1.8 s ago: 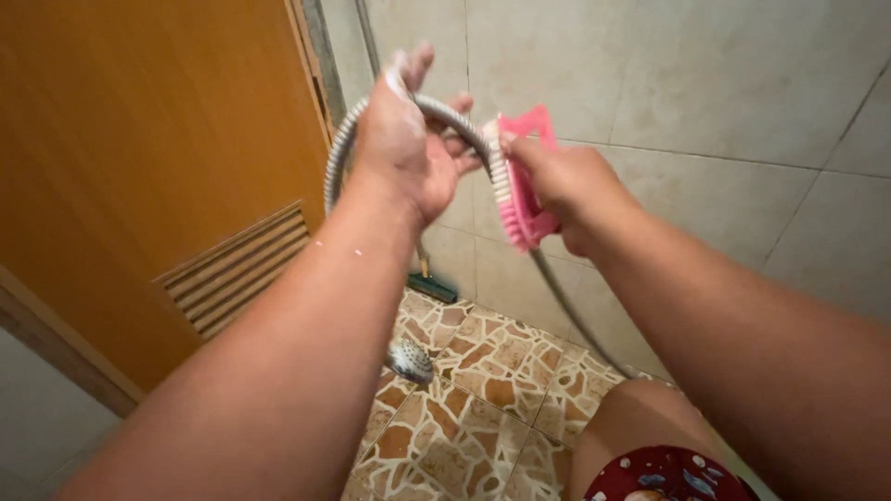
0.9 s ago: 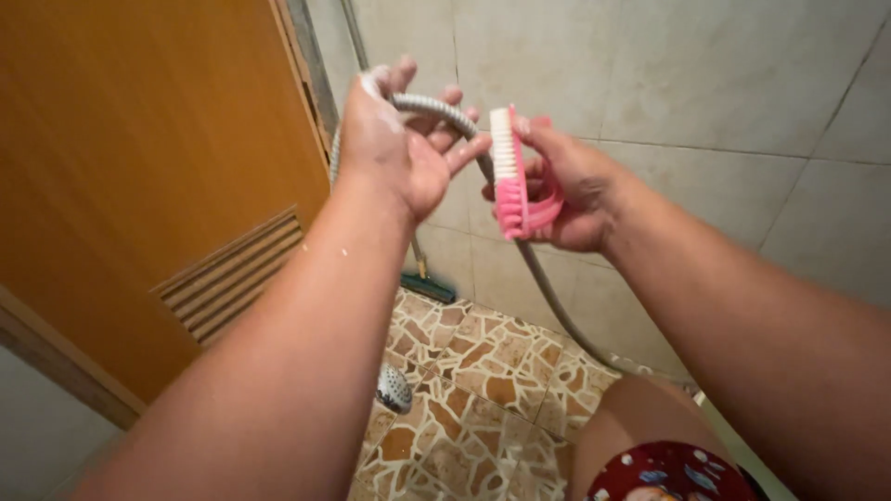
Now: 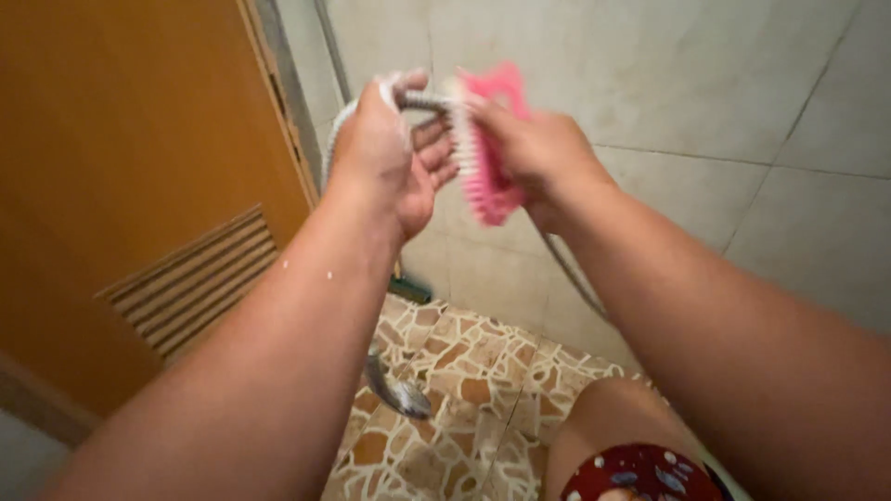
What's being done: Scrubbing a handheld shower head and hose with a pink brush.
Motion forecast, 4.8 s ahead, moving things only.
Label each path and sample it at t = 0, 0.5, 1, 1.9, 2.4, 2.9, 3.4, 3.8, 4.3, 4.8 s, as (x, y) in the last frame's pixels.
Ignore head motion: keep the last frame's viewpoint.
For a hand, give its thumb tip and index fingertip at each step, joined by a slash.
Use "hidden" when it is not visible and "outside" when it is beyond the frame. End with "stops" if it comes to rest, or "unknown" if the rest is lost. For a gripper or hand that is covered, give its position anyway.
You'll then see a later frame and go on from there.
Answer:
pink scrub brush: (487, 146) (442, 129) (483, 101) (458, 97) (424, 97) (457, 39) (516, 31) (461, 139) (471, 132) (468, 151)
chrome shower head with hose: (402, 397) (383, 419) (400, 379) (371, 402) (404, 444) (371, 443) (462, 369) (408, 466) (463, 457) (443, 425)
left hand: (393, 79)/(424, 81) (402, 98)/(436, 96) (358, 9)/(393, 16) outside/(407, 32) (374, 7)/(423, 26) (400, 122)/(395, 162) (405, 155)/(368, 102) (426, 165)/(439, 158) (425, 138)/(422, 148) (422, 133)/(421, 137)
right hand: (477, 103)/(473, 139) (425, 78)/(430, 114) (485, 42)/(471, 74) (438, 41)/(456, 92) (403, 37)/(390, 73) outside/(430, 24) outside/(486, 35) (441, 115)/(450, 129) (460, 90)/(468, 125) (450, 110)/(461, 147)

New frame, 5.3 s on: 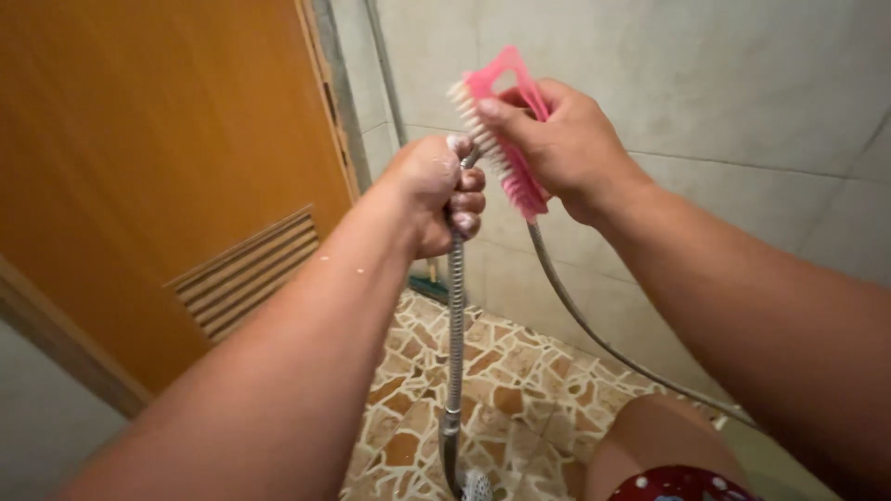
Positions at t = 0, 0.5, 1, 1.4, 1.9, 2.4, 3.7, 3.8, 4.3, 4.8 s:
pink scrub brush: (504, 136) (514, 124) (516, 103) (503, 123) (511, 134) (486, 150) (531, 112) (505, 122) (519, 118) (515, 124)
chrome shower head with hose: (465, 479) (486, 429) (478, 489) (518, 436) (454, 452) (462, 436) (466, 435) (502, 443) (455, 433) (474, 425)
left hand: (469, 144)/(472, 154) (479, 134)/(479, 148) (480, 92)/(483, 112) (464, 80)/(484, 91) (476, 135)/(477, 149) (455, 139)/(474, 127) (478, 110)/(479, 139) (471, 102)/(479, 141) (474, 102)/(480, 131) (480, 125)/(477, 154)
right hand: (487, 102)/(492, 108) (495, 95)/(497, 97) (502, 53)/(502, 65) (490, 72)/(489, 92) (522, 63)/(498, 95) (469, 114)/(461, 116) (515, 60)/(514, 91) (498, 73)/(490, 95) (506, 63)/(504, 95) (523, 58)/(501, 83)

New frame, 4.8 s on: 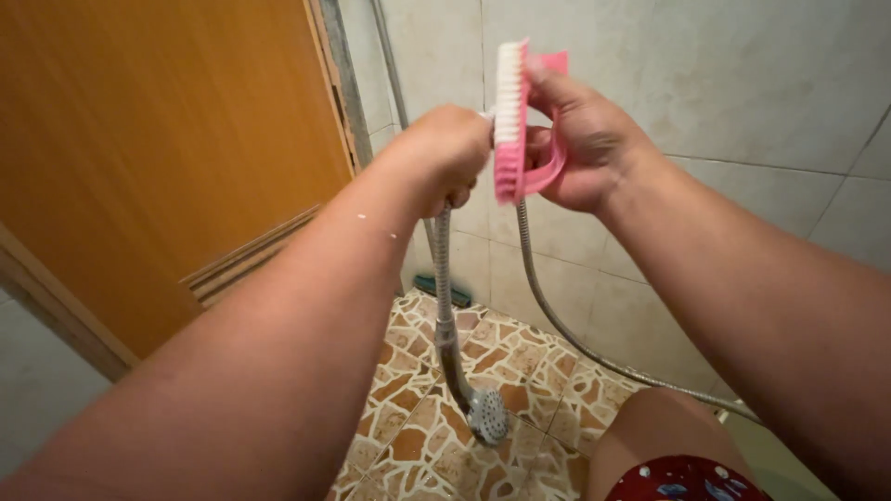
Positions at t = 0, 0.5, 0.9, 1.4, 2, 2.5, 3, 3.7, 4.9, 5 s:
pink scrub brush: (521, 122) (562, 90) (508, 145) (519, 135) (504, 149) (508, 145) (509, 132) (506, 140) (520, 110) (528, 118)
chrome shower head with hose: (482, 412) (447, 403) (506, 405) (483, 429) (494, 438) (463, 414) (486, 439) (465, 404) (523, 377) (512, 381)
left hand: (488, 124)/(485, 151) (490, 156)/(494, 177) (479, 131)/(487, 151) (472, 132)/(477, 149) (467, 140)/(468, 162) (465, 136)/(468, 166) (465, 130)/(472, 147) (481, 136)/(478, 160) (482, 99)/(482, 109) (488, 100)/(488, 112)
right hand: (529, 59)/(508, 84) (579, 25)/(564, 45) (489, 103)/(488, 111) (504, 92)/(503, 115) (483, 111)/(474, 109) (492, 104)/(490, 121) (498, 83)/(498, 109) (510, 68)/(486, 94) (512, 57)/(508, 75) (521, 59)/(515, 73)

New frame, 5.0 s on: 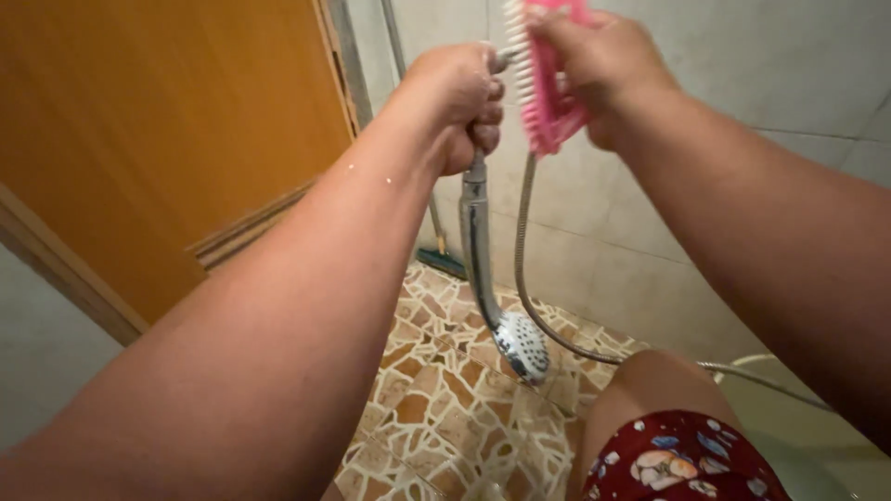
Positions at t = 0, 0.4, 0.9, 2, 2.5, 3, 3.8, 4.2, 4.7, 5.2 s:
pink scrub brush: (540, 77) (505, 111) (501, 148) (560, 81) (505, 125) (528, 130) (495, 118) (532, 109) (495, 110) (525, 135)
chrome shower head with hose: (518, 344) (527, 352) (518, 356) (454, 319) (523, 344) (466, 355) (463, 272) (456, 259) (478, 250) (488, 273)
left hand: (499, 57)/(499, 70) (499, 83)/(495, 97) (483, 118)/(481, 127) (490, 160)/(489, 180) (479, 108)/(500, 133) (469, 72)/(495, 102) (483, 146)/(490, 163) (466, 128)/(490, 148) (474, 121)/(487, 148) (471, 138)/(489, 168)
right hand: (535, 11)/(528, 28) (494, 61)/(488, 76) (493, 106)/(491, 122) (553, 15)/(541, 43) (489, 83)/(484, 103) (532, 59)/(485, 81) (470, 101)/(485, 97) (512, 77)/(541, 72) (483, 111)/(497, 100) (518, 101)/(521, 126)

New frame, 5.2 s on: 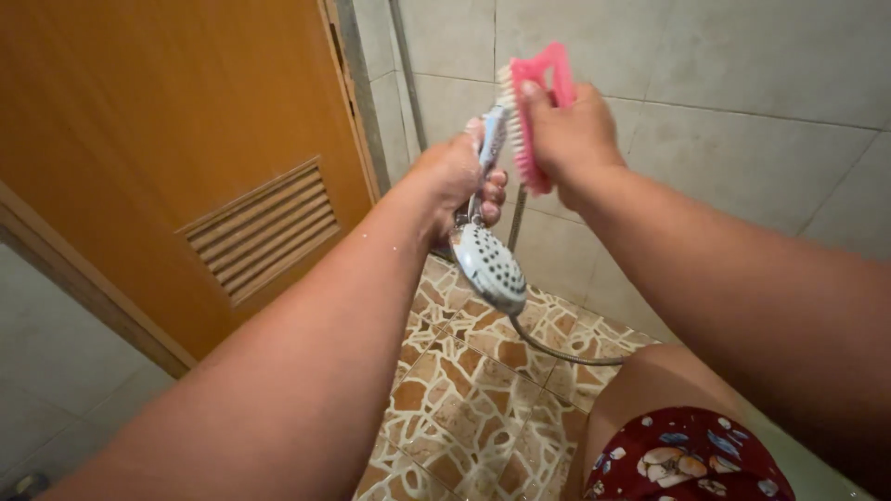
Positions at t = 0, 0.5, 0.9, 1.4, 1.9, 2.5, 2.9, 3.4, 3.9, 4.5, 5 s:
pink scrub brush: (530, 118) (517, 117) (524, 97) (527, 78) (497, 102) (497, 107) (498, 157) (532, 148) (483, 134) (507, 81) (522, 65)
chrome shower head with hose: (487, 263) (471, 273) (486, 260) (480, 253) (481, 227) (471, 157) (457, 180) (470, 180) (473, 203) (467, 230) (455, 253)
left hand: (473, 120)/(491, 153) (467, 122)/(484, 168) (479, 104)/(496, 135) (475, 87)/(491, 133) (491, 69)/(496, 105) outside outside/(445, 17) (422, 109)/(438, 116) (454, 57)/(471, 79) (484, 55)/(495, 82) (493, 67)/(495, 102)
right hand: (524, 81)/(526, 109) (511, 89)/(512, 110) (530, 54)/(532, 80) (532, 34)/(531, 63) (498, 56)/(498, 81) (490, 68)/(493, 92) (489, 117)/(488, 144) (522, 112)/(524, 138) (466, 164)/(493, 150) (495, 68)/(504, 63) (512, 38)/(519, 45)

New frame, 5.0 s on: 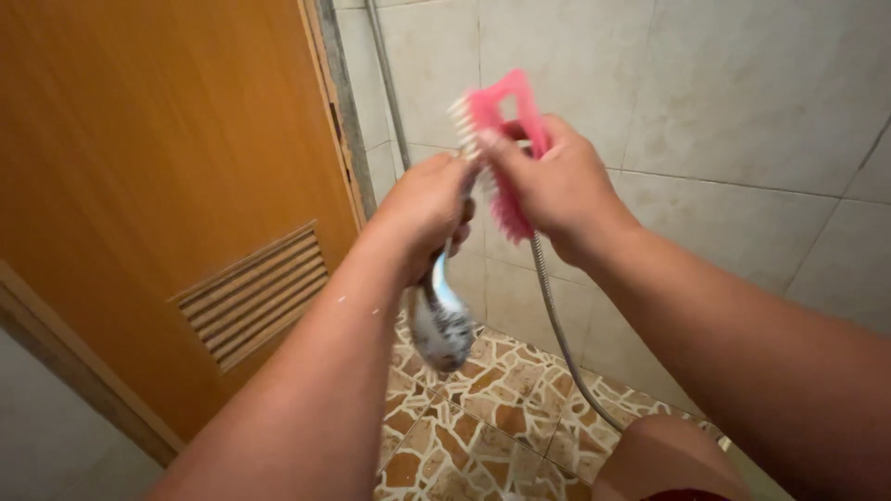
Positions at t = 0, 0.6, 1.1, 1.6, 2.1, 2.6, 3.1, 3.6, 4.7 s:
pink scrub brush: (498, 153) (502, 141) (517, 147) (532, 150) (514, 166) (533, 182) (526, 172) (501, 187) (488, 143)
chrome shower head with hose: (441, 323) (411, 324) (385, 309) (365, 314) (382, 329) (374, 325) (404, 156) (444, 152) (442, 122)
left hand: (473, 156)/(476, 184) (478, 207)/(469, 153) (457, 208)/(469, 161) (454, 218)/(472, 180) (472, 233)/(489, 201) (465, 241)/(485, 205) (432, 171)/(430, 153) (411, 140)/(443, 154) (445, 129)/(464, 138)
right hand: (488, 133)/(496, 136) (487, 138)/(501, 123) (508, 154)/(512, 139) (520, 155)/(530, 129) (508, 177)/(513, 146) (526, 176)/(515, 168) (529, 139)/(499, 170) (500, 162)/(505, 194) (465, 153)/(487, 138)

